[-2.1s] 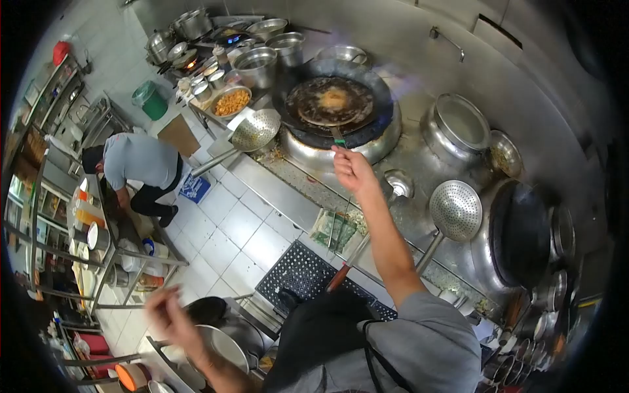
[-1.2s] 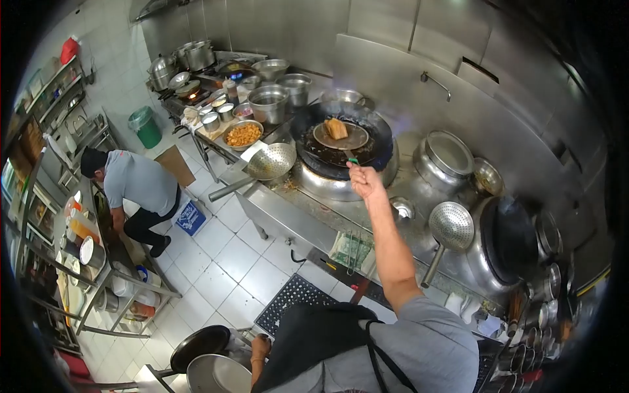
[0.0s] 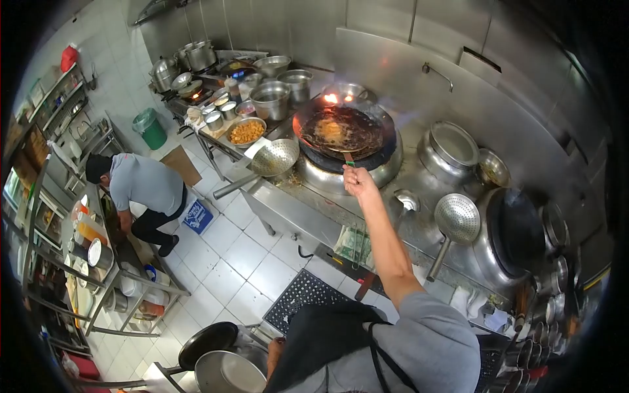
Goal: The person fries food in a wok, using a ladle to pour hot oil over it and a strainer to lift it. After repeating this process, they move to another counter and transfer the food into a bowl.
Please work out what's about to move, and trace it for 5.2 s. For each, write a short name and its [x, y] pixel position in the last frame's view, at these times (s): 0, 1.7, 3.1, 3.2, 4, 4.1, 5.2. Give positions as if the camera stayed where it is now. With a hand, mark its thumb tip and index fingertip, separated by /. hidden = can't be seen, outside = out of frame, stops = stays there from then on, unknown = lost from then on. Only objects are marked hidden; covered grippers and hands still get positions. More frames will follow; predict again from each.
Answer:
steel ladle with wooden handle: [406, 202] [373, 112] [366, 109] [370, 117] [374, 111] [372, 122] [359, 112]
left hand: [286, 340]/[283, 339] [271, 341]/[272, 343] [291, 333]/[288, 334] [289, 314]/[286, 315] [338, 174]/[343, 172] [339, 175]/[342, 172] [330, 169]/[336, 173]
right hand: [348, 169]/[344, 165] [379, 182]/[380, 184] [374, 169]/[377, 171] [376, 172]/[379, 174] [386, 179]/[389, 179] [384, 176]/[386, 176] [371, 172]/[375, 175]

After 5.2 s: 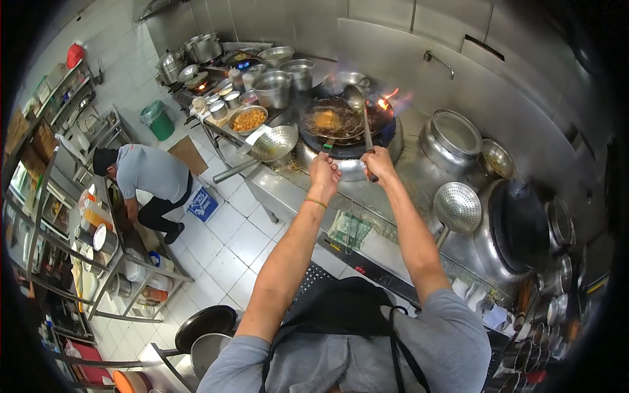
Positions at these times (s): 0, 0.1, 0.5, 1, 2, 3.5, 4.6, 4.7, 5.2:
steel ladle with wooden handle: [355, 97] [358, 104] [357, 115] [343, 95] [351, 100] [345, 94] [348, 106] [346, 103] [341, 84]
left hand: [322, 152]/[328, 156] [324, 152]/[329, 157] [314, 147]/[320, 154] [310, 144]/[315, 151] [314, 150]/[320, 156] stops
right hand: [364, 156]/[367, 158] [368, 156]/[371, 158] [383, 144]/[384, 147] [367, 142]/[370, 143] [375, 138]/[375, 139] [367, 137]/[369, 139] [374, 135]/[373, 137] [372, 136]/[371, 137] [363, 141]/[364, 142]

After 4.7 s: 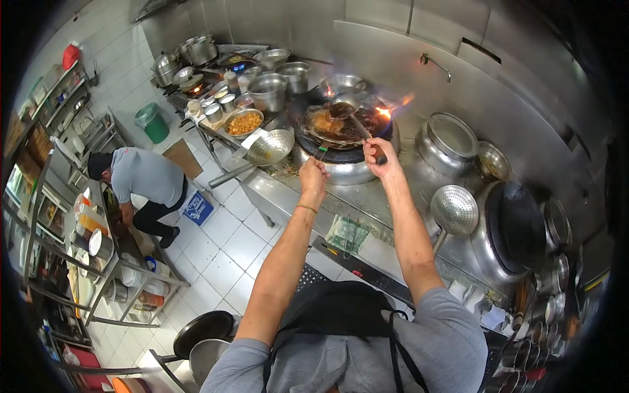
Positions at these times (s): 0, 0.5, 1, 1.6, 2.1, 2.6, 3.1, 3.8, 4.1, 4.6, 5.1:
mesh strainer with green-banded handle: [328, 136] [327, 135] [328, 134] [330, 134] [328, 135] [329, 135] [330, 134] [333, 133] [331, 134] [331, 130] [340, 125]
steel ladle with wooden handle: [344, 107] [339, 88] [357, 114] [345, 96] [358, 99] [354, 114] [344, 90] [362, 115] [354, 108] [353, 82] [374, 109]
golden piece of fried food: [321, 122] [325, 122] [325, 120] [324, 124] [326, 121] [324, 120] [327, 123] [328, 120] [329, 120] [327, 120] [340, 114]
right hand: [370, 140]/[369, 142] [361, 145]/[362, 146] [369, 153]/[371, 155] [365, 138]/[366, 140] [365, 156]/[367, 158] [381, 147]/[379, 148] [366, 137]/[367, 139] [375, 156]/[377, 158] [378, 145]/[378, 147] [368, 148]/[370, 149] [380, 166]/[381, 169]

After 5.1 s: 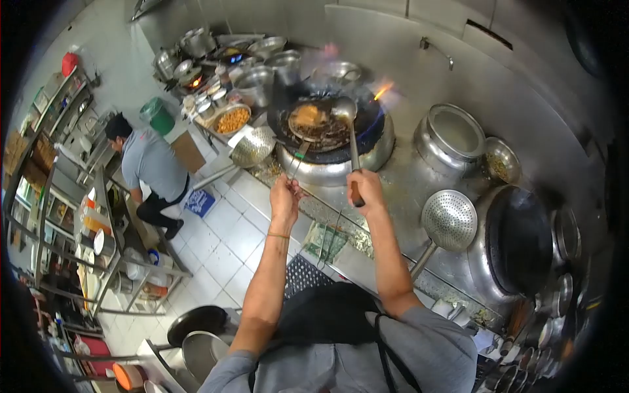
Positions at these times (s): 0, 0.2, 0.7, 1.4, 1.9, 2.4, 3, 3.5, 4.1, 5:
mesh strainer with green-banded handle: [308, 129] [307, 130] [292, 127] [280, 128] [288, 128] [294, 131] [296, 137] [309, 131] [300, 126] [299, 136]
steel ladle with wooden handle: [344, 109] [339, 107] [300, 87] [298, 111] [297, 91] [315, 115] [302, 93] [331, 99] [316, 104] [314, 108]
golden piece of fried food: [308, 116] [306, 115] [286, 114] [273, 115] [280, 116] [288, 119] [288, 123] [296, 120] [290, 114] [283, 125]
left hand: [284, 174]/[290, 181] [284, 174]/[290, 182] [287, 178]/[297, 184] [297, 176]/[307, 183] [293, 176]/[304, 181] [289, 177]/[299, 181] [298, 186]/[304, 189] [316, 165]/[320, 167] [319, 175]/[325, 171] [324, 172]/[330, 175]
right hand: [351, 176]/[352, 179] [359, 169]/[359, 171] [320, 162]/[323, 161] [340, 175]/[332, 169] [327, 174]/[327, 167] [352, 183]/[346, 178] [336, 166]/[339, 167] [353, 177]/[358, 178] [356, 158]/[348, 156] [343, 164]/[345, 164]

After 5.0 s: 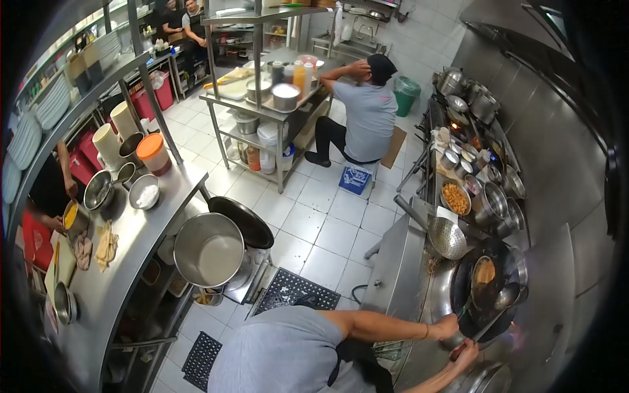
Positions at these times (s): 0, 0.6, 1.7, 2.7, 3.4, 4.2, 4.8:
steel ladle with wooden handle: [508, 296] [513, 290] [502, 297] [516, 283] [501, 298] [514, 292] [511, 291]
right hand: [470, 338]/[470, 339] [492, 348]/[490, 339] [485, 352]/[480, 341] [481, 341]/[482, 336] [474, 357]/[472, 348] [466, 340]/[467, 342] [475, 354]/[475, 344]

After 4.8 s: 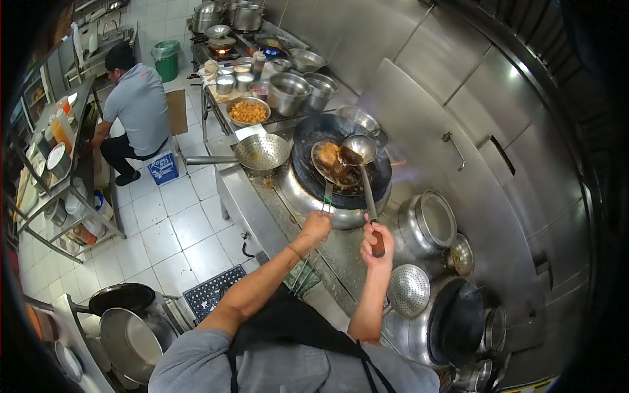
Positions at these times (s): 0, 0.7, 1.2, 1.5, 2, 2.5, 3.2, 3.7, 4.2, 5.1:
steel ladle with wooden handle: [358, 150] [361, 164] [359, 148] [364, 130] [359, 160] [364, 154] [362, 142] [361, 158] [362, 133] [361, 148]
right hand: [377, 225]/[368, 218] [364, 231]/[362, 229] [372, 221]/[365, 214] [363, 211]/[363, 209] [365, 228]/[361, 226] [386, 222]/[375, 216] [353, 217]/[355, 215] [379, 227]/[371, 221] [363, 212]/[362, 208] [378, 221]/[369, 214]

